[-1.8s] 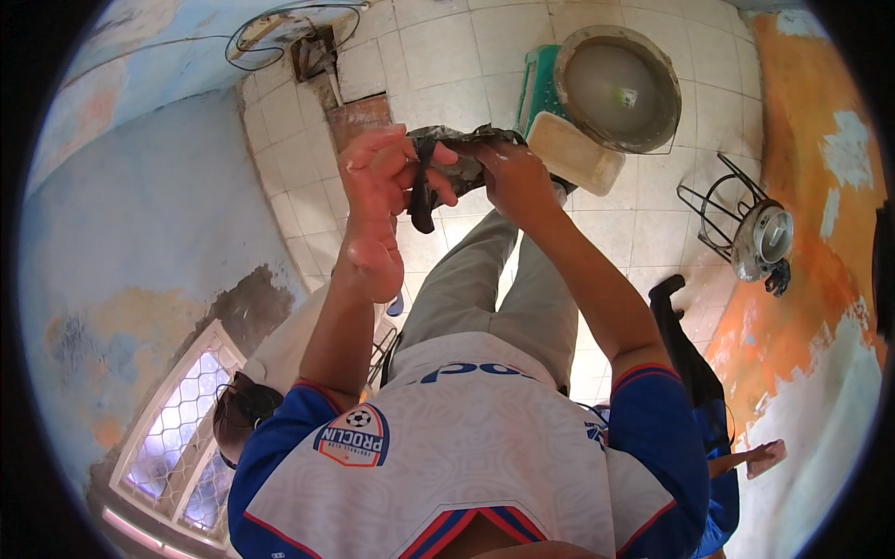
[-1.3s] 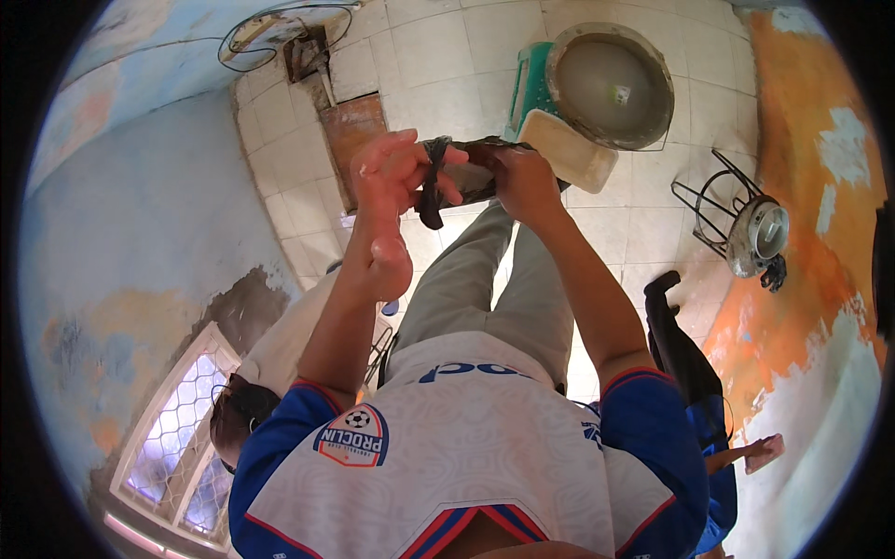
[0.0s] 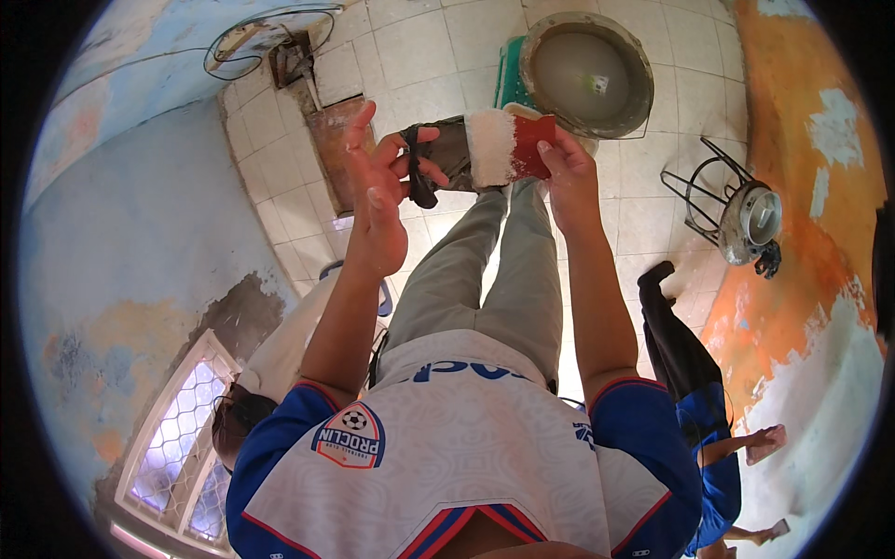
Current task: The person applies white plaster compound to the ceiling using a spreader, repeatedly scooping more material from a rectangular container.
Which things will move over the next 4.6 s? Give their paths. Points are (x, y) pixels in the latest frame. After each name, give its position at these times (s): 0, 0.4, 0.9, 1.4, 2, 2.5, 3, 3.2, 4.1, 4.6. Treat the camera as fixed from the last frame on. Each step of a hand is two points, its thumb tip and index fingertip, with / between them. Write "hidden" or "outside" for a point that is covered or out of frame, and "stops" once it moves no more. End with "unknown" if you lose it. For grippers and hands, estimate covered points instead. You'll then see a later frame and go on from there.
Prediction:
red plastic spreader: (510, 147) (557, 133) (547, 140) (549, 150) (546, 146) (565, 188) (599, 218) (594, 211) (587, 151) (507, 115)
cream rectangular plastic container: (573, 136) (573, 136) (573, 136) (573, 136) (544, 146) (561, 190) (602, 216) (596, 209) (602, 157) (493, 100)
black plastic bag: (442, 157) (455, 152) (432, 158) (430, 162) (431, 153) (473, 152) (557, 162) (549, 140) stops
left hand: (368, 188)/(370, 104) (360, 188)/(366, 109) (328, 200)/(336, 122) (328, 190)/(337, 128) (359, 154)/(346, 128) (440, 153)/(414, 121) (542, 171)/(529, 119) (525, 156)/(513, 119) (500, 197)/(493, 96) (420, 150)/(435, 124)
right hand: (542, 142)/(534, 124) (589, 138)/(584, 118) (567, 156)/(560, 142) (556, 156)/(550, 145) (568, 170)/(571, 159) (583, 220)/(584, 204) (607, 252)/(612, 236) (604, 244)/(607, 230) (658, 194)/(646, 164) (594, 97)/(575, 98)

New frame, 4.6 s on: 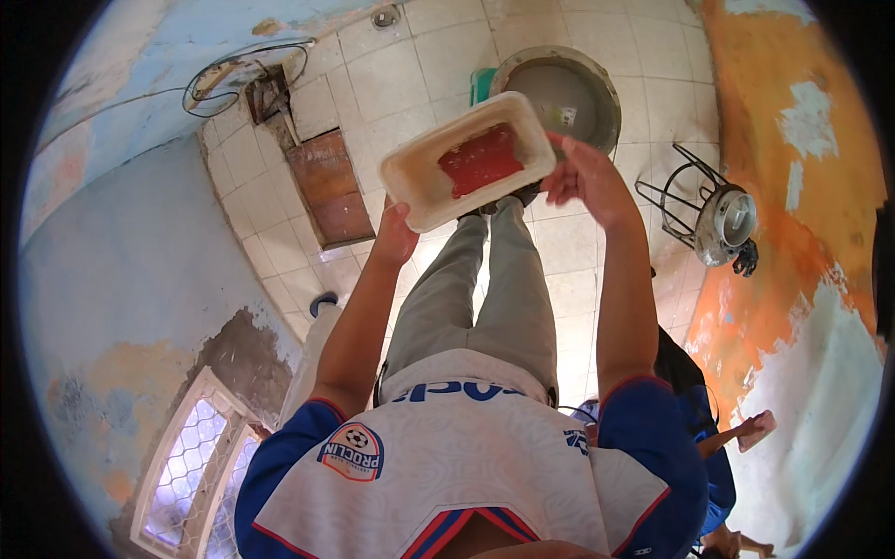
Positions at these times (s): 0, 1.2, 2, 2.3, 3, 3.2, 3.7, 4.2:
red plastic spreader: (481, 161) (452, 182) (453, 181) (444, 178) (426, 205) (446, 214) (481, 212) (416, 253)
cream rectangular plastic container: (467, 162) (441, 186) (440, 185) (429, 184) (402, 208) (420, 219) (456, 216) (393, 270)
left hand: (401, 203)/(413, 171) (385, 232)/(399, 208) (394, 234)/(395, 204) (380, 234)/(389, 206) (349, 277)/(365, 228) (363, 288)/(385, 236) (400, 303)/(396, 232) (365, 347)/(379, 298)
right hand: (563, 141)/(545, 138) (550, 111)/(554, 107) (577, 99)/(579, 107) (574, 105)/(572, 106) (584, 138)/(579, 142) (593, 141)/(588, 145) (644, 103)/(633, 96) (582, 140)/(608, 141)

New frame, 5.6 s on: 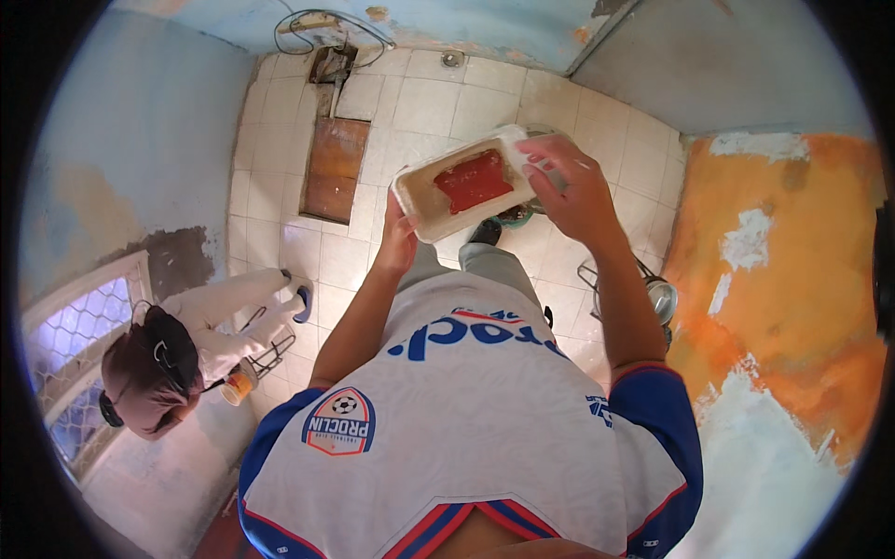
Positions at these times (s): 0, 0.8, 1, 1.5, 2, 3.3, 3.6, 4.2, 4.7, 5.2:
red plastic spreader: (473, 182) (324, 150) (307, 147) (254, 133) (260, 132) (258, 53) (253, 25) (216, 28) (185, 42) (189, 38)
cream rectangular plastic container: (466, 183) (336, 162) (298, 149) (256, 134) (272, 127) (256, 52) (245, 24) (220, 21) (181, 40) (194, 32)
left hand: (414, 214)/(413, 175) (290, 179)/(313, 150) (254, 174)/(280, 143) (218, 166)/(241, 130) (231, 153)/(253, 121) (227, 79)/(240, 61) (217, 52)/(229, 38) (194, 43)/(208, 28) (164, 58)/(178, 43) (172, 50)/(190, 35)
right hand: (533, 167)/(524, 145) (336, 168)/(334, 161) (317, 152)/(314, 147) (258, 135)/(262, 133) (266, 133)/(266, 130) (260, 54)/(263, 56) (258, 25)/(260, 29) (217, 25)/(219, 29) (183, 43)/(190, 41) (187, 39)/(193, 40)

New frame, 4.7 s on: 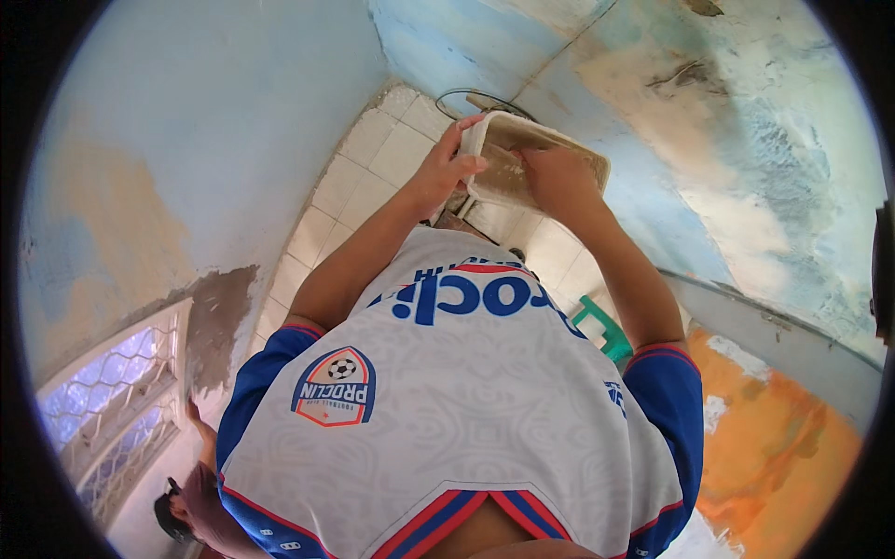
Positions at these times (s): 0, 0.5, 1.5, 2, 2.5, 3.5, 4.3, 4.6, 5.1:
red plastic spreader: (515, 154) (531, 161) (636, 220) (625, 226) (595, 197) (427, 126) (438, 110) (427, 112) (417, 104)
cream rectangular plastic container: (529, 162) (551, 170) (643, 224) (634, 232) (597, 206) (442, 114) (437, 109) (431, 104) (412, 103)
left hand: (480, 160)/(482, 120) (498, 156)/(503, 125) (612, 220)/(606, 178) (600, 233)/(589, 189) (559, 207)/(550, 165) (387, 112)/(402, 88) (380, 103)/(400, 82) (376, 98)/(395, 77) (358, 99)/(376, 75)
right hand: (522, 165)/(519, 159) (538, 173)/(533, 171) (648, 228)/(638, 219) (638, 231)/(627, 223) (602, 205)/(591, 202) (439, 124)/(436, 125) (441, 123)/(443, 122) (429, 115)/(429, 116) (419, 102)/(428, 103)

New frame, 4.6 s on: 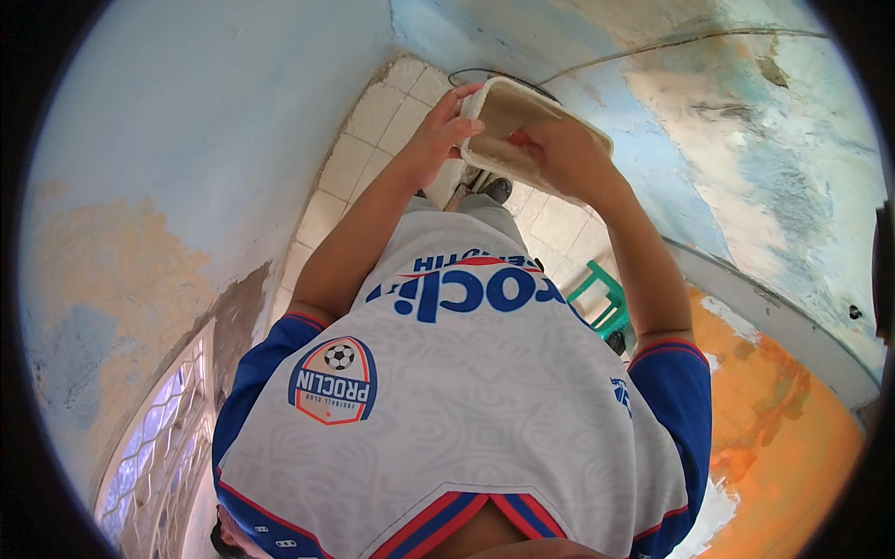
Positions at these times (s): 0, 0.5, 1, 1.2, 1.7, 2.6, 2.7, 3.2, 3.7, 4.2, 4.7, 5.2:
red plastic spreader: (520, 140) (512, 132) (524, 84) (534, 55) (537, 10) (512, 40) (498, 43) (485, 49) (516, 28) (465, 38) (531, 30) (624, 79)
cream rectangular plastic container: (531, 137) (514, 135) (499, 93) (493, 60) outside (512, 39) (513, 42) (509, 44) (490, 42) (483, 33) (507, 27) (542, 47)
left hand: (477, 126)/(480, 92) (456, 125)/(459, 87) (438, 81)/(435, 70) (434, 52)/(433, 49) outside (455, 12)/(463, 19) (453, 13)/(463, 21) (449, 14)/(458, 24) (435, 14)/(440, 24) (432, 13)/(428, 21) (446, 9)/(448, 10) (494, 34)/(486, 32)
right hand: (527, 147)/(520, 143) (519, 132)/(521, 130) (536, 89)/(528, 80) (547, 57)/(540, 56) (566, 34)/(544, 5) (530, 70)/(520, 38) (519, 73)/(509, 39) (507, 84)/(497, 46) (538, 52)/(533, 34) (489, 56)/(477, 32) (546, 70)/(536, 32) (636, 101)/(634, 95)

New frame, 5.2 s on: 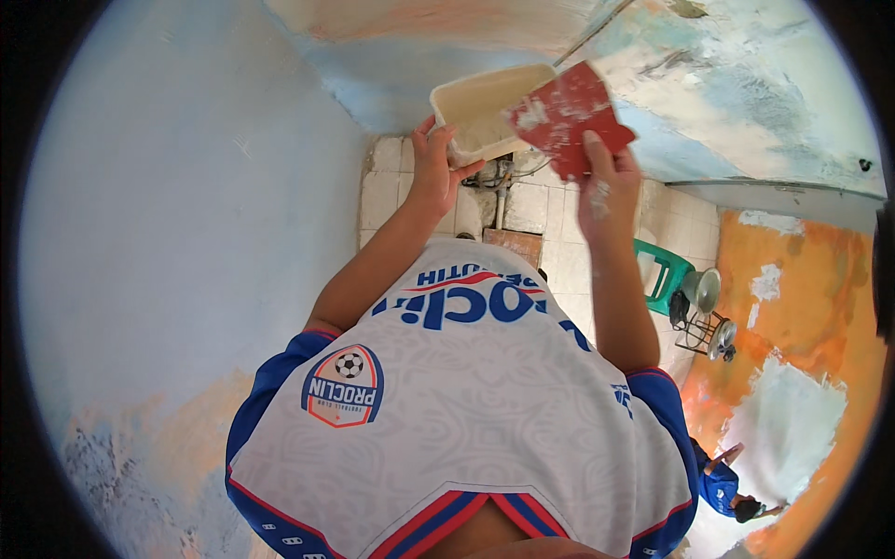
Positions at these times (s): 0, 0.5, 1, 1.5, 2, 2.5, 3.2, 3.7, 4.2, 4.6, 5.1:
red plastic spreader: (571, 120) (584, 184) (648, 174) (640, 186) (628, 207) (630, 215) (614, 214) (607, 207) (589, 206) (576, 199) (608, 135)
cream rectangular plastic container: (492, 112) (517, 132) (536, 149) (550, 166) (562, 184) (567, 187) (566, 181) (559, 171) (553, 163) (540, 156) (496, 161)
left hand: (450, 127)/(440, 118) (467, 147)/(465, 139) (490, 169)/(478, 150) (518, 199)/(476, 151) (534, 212)/(492, 151) (544, 208)/(503, 151) (551, 209)/(508, 145) (544, 197)/(495, 139) (541, 192)/(495, 135) (515, 180)/(467, 135) (451, 181)/(465, 174)
right hand: (589, 137)/(585, 128) (597, 191)/(595, 179) (664, 183)/(664, 176) (655, 166)/(652, 167) (638, 183)/(632, 185) (633, 192)/(628, 196) (620, 193)/(614, 194) (609, 182)/(603, 183) (589, 183)/(583, 185) (579, 175)/(566, 171) (628, 142)/(620, 121)

